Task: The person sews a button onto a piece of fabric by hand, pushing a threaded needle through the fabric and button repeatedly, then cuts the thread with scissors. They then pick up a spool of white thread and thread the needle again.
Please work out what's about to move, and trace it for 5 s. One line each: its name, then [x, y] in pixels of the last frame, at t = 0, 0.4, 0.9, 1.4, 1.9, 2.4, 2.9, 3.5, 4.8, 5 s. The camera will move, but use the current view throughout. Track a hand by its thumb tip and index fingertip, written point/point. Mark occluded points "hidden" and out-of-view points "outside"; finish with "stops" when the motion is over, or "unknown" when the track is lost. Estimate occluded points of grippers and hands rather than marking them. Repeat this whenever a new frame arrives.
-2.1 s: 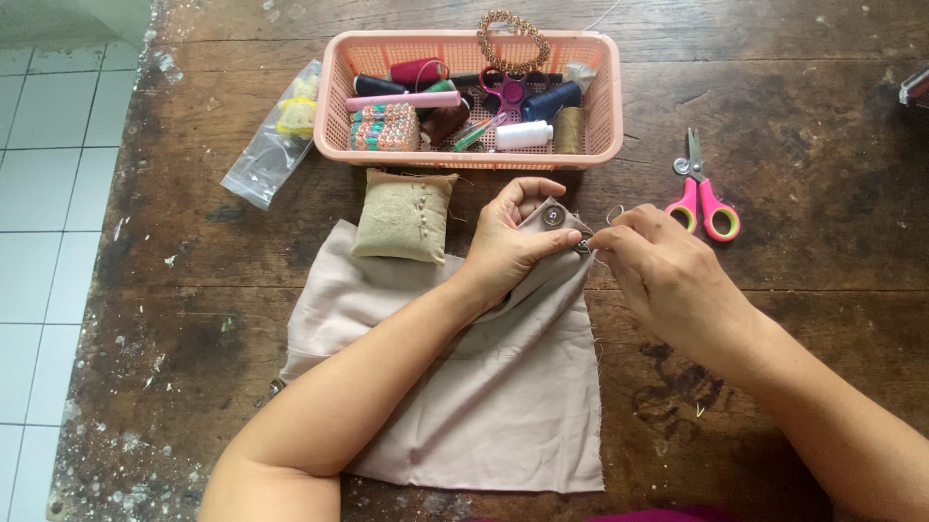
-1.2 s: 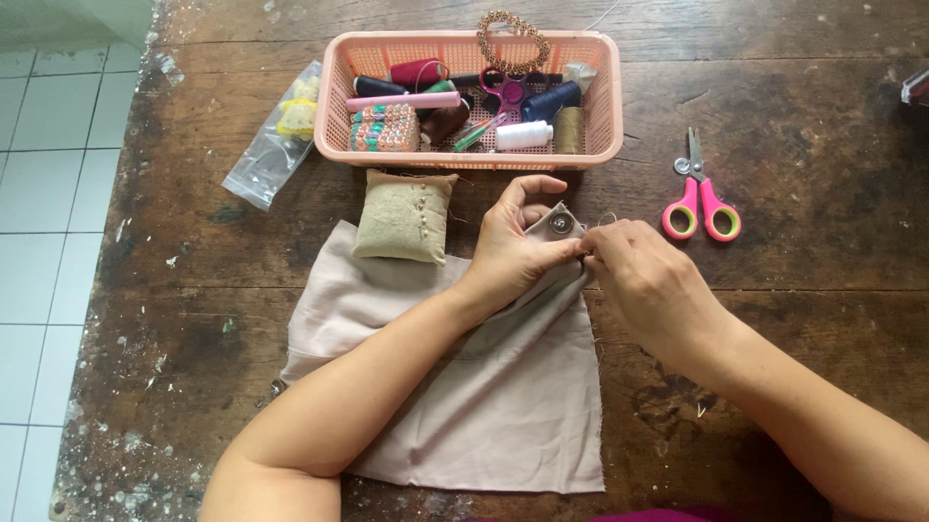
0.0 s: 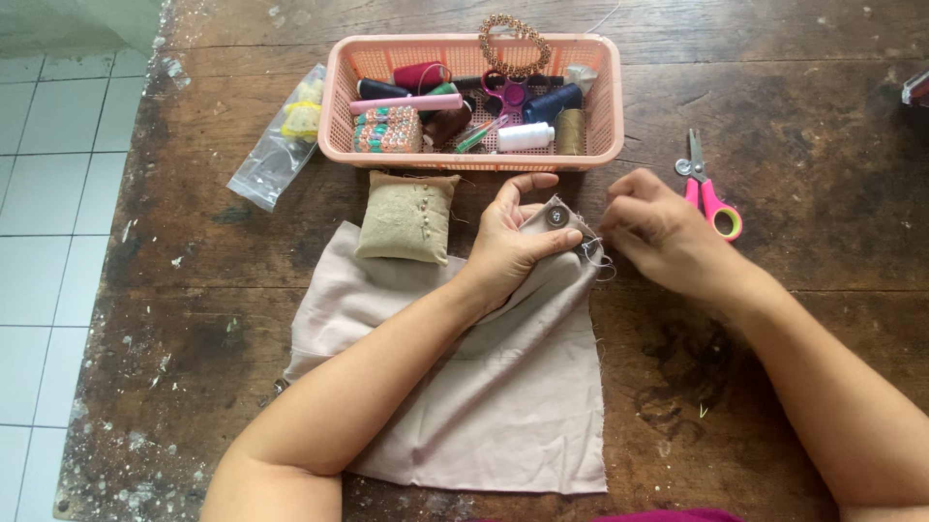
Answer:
threaded sewing needle: [602, 232] [630, 198] [706, 148] [597, 237] [641, 219] [602, 234] [619, 215] [590, 233] [587, 237] [585, 241]
left hand: [575, 234]/[555, 178] [575, 232]/[554, 179] [573, 231]/[552, 178] [573, 232]/[553, 178] [573, 231]/[553, 177] [573, 232]/[553, 175] [576, 233]/[554, 176] [577, 234]/[559, 180] [572, 237]/[569, 209] [574, 241]/[573, 202]
right hand: [607, 242]/[606, 232] [649, 200]/[661, 199] [703, 144]/[708, 146] [598, 258]/[589, 240] [632, 229]/[612, 192] [611, 236]/[603, 233] [612, 219]/[615, 214] [596, 235]/[593, 234] [594, 242]/[588, 243] [592, 242]/[589, 244]

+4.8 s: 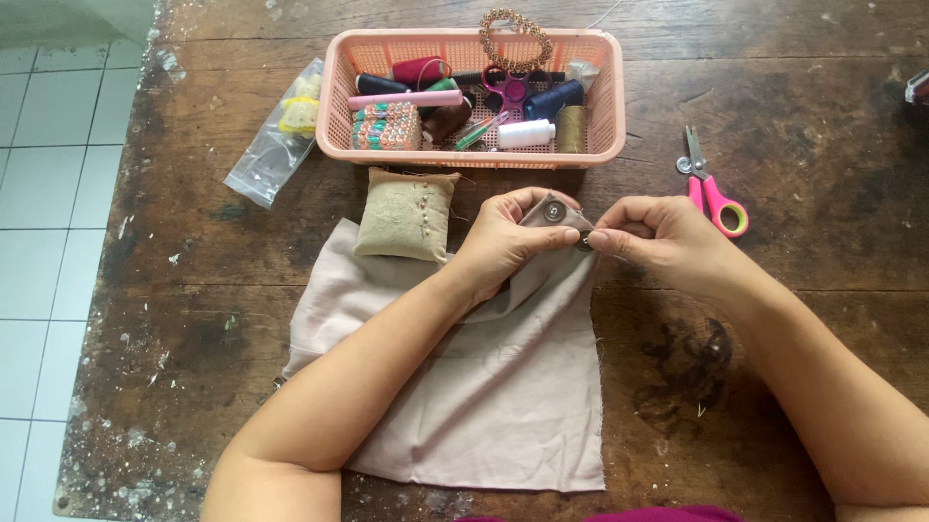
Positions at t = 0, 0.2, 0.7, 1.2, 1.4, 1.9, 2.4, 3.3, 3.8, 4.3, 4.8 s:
threaded sewing needle: [588, 236] [586, 240] [599, 237] [600, 239] [598, 241] [598, 241] [599, 240] [601, 245] [601, 242] [580, 238] [624, 232]
left hand: [574, 237]/[570, 208] [575, 241]/[575, 201] [574, 236]/[569, 196] [572, 234]/[568, 194] [572, 233]/[562, 189] [572, 233]/[558, 189] [572, 233]/[556, 189] [574, 237]/[556, 193] [573, 235]/[555, 189] stops
right hand: [595, 241]/[589, 242] [593, 242]/[590, 244] [600, 237]/[593, 236] [600, 242]/[586, 241] [599, 245]/[586, 243] [595, 249]/[582, 243] [598, 248]/[586, 244] [593, 239]/[591, 223] [593, 243]/[583, 242] [584, 243]/[593, 229] [640, 212]/[639, 211]

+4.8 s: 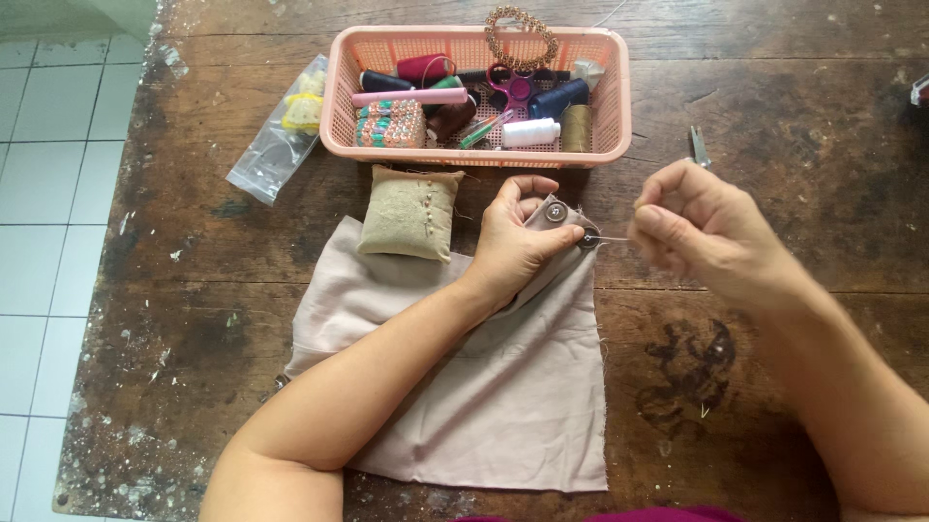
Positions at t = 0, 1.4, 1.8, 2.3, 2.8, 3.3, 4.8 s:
threaded sewing needle: [630, 232] [594, 236] [593, 242] [659, 207] [627, 216] [596, 232] [600, 232]
right hand: [647, 212]/[645, 211] [597, 249]/[601, 221] [597, 249]/[602, 239] [667, 206]/[677, 213] [636, 215]/[635, 206] [610, 243]/[605, 224] [607, 237]/[611, 232]

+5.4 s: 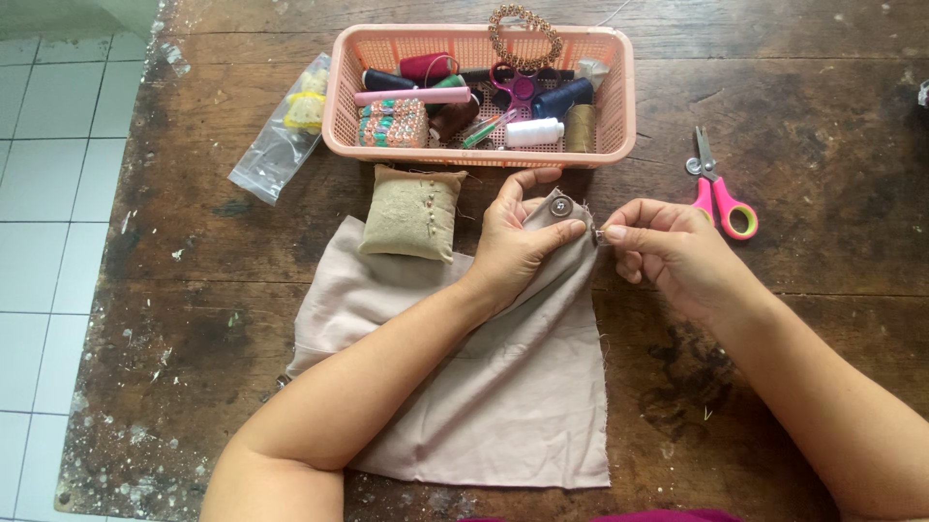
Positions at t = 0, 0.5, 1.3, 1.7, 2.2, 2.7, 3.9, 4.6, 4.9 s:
threaded sewing needle: [602, 232] [607, 228] [603, 233] [604, 232] [601, 237] [604, 242] [589, 238] [638, 196] [698, 147]
dark round button: [595, 235] [595, 234] [599, 238] [598, 236] [598, 247] [599, 248] hidden [606, 251] [593, 244]
left hand: [579, 225]/[557, 174] [578, 224]/[557, 172] [584, 231]/[562, 172] [580, 227]/[560, 168] [584, 232]/[566, 173] [585, 234]/[568, 175] [584, 235]/[566, 179] [594, 244]/[577, 181] [581, 233]/[575, 176]
right hand: [617, 227]/[614, 229] [614, 231]/[615, 228] [613, 234]/[611, 238] [623, 246]/[606, 235] [607, 248]/[608, 210] [607, 250]/[603, 248] [594, 245]/[599, 229] [663, 176]/[661, 183] [691, 163]/[689, 163]

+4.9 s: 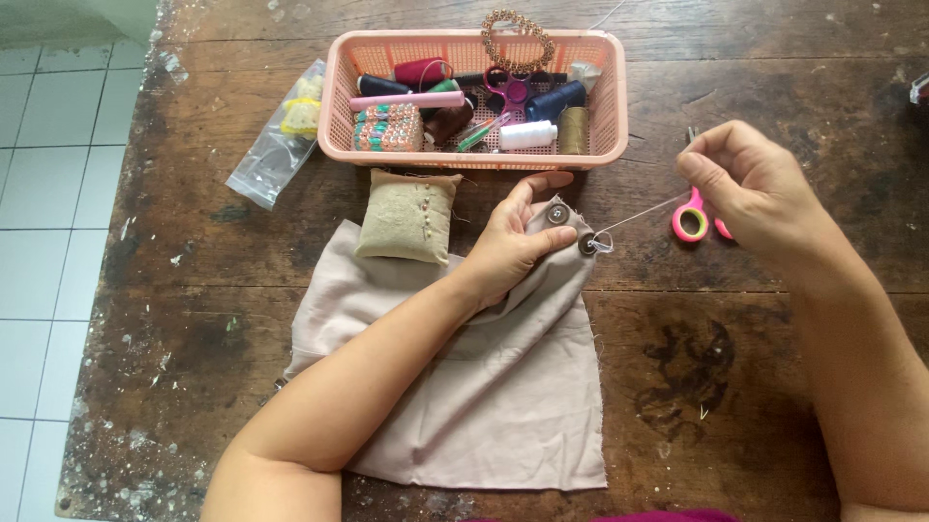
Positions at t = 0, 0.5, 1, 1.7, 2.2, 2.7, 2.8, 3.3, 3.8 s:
threaded sewing needle: [690, 148] [692, 153] [613, 234] [659, 209] [634, 257] [606, 235] [627, 210] [649, 207] [615, 226]
dark round button: [588, 245] [587, 248] [596, 243] [593, 244] [581, 226] [603, 258] [604, 256] [595, 246] [585, 243]
left hand: [576, 235]/[569, 178] [575, 233]/[571, 177] [574, 230]/[566, 177] [577, 239]/[563, 175] [568, 224]/[550, 168] [591, 251]/[572, 178] [590, 249]/[572, 177] [584, 245]/[564, 173] [576, 242]/[557, 172]
right hand: [683, 163]/[681, 163] [683, 168]/[701, 150] [620, 240]/[627, 239] [664, 208]/[674, 209] [636, 275]/[652, 268] [620, 228]/[625, 234] [637, 208]/[642, 214] [648, 207]/[652, 211] [625, 237]/[625, 221]

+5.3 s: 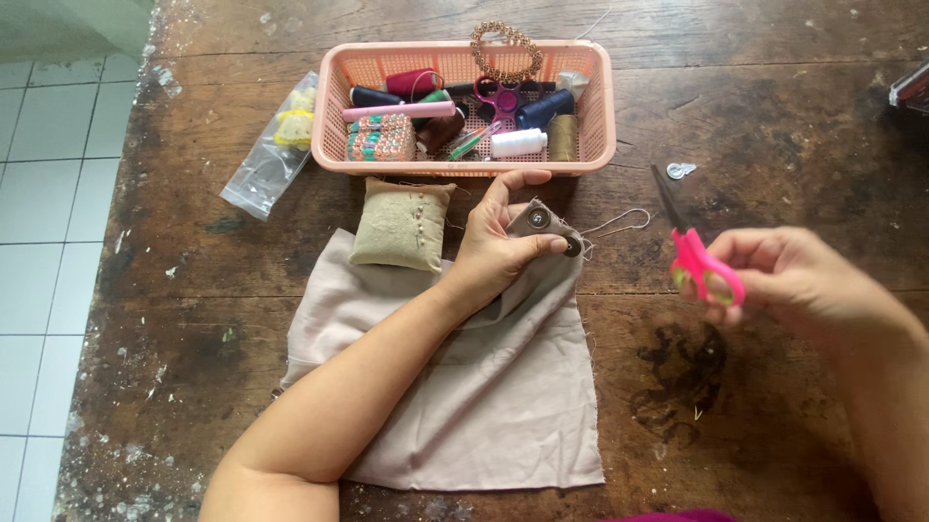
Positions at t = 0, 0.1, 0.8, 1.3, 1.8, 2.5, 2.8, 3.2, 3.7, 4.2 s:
pink-handled scissors: [688, 244] [673, 260] [633, 303] [621, 297] [610, 292] [606, 291] [603, 290] [608, 291] [664, 266] [667, 233]
right hand: [709, 280]/[700, 284] [697, 297]/[675, 294] [657, 327]/[647, 335] [643, 326]/[636, 327] [629, 323]/[625, 324] [623, 320]/[613, 323] [616, 322]/[614, 325] [624, 321]/[612, 323] [676, 305]/[692, 298] [665, 242]/[677, 235]

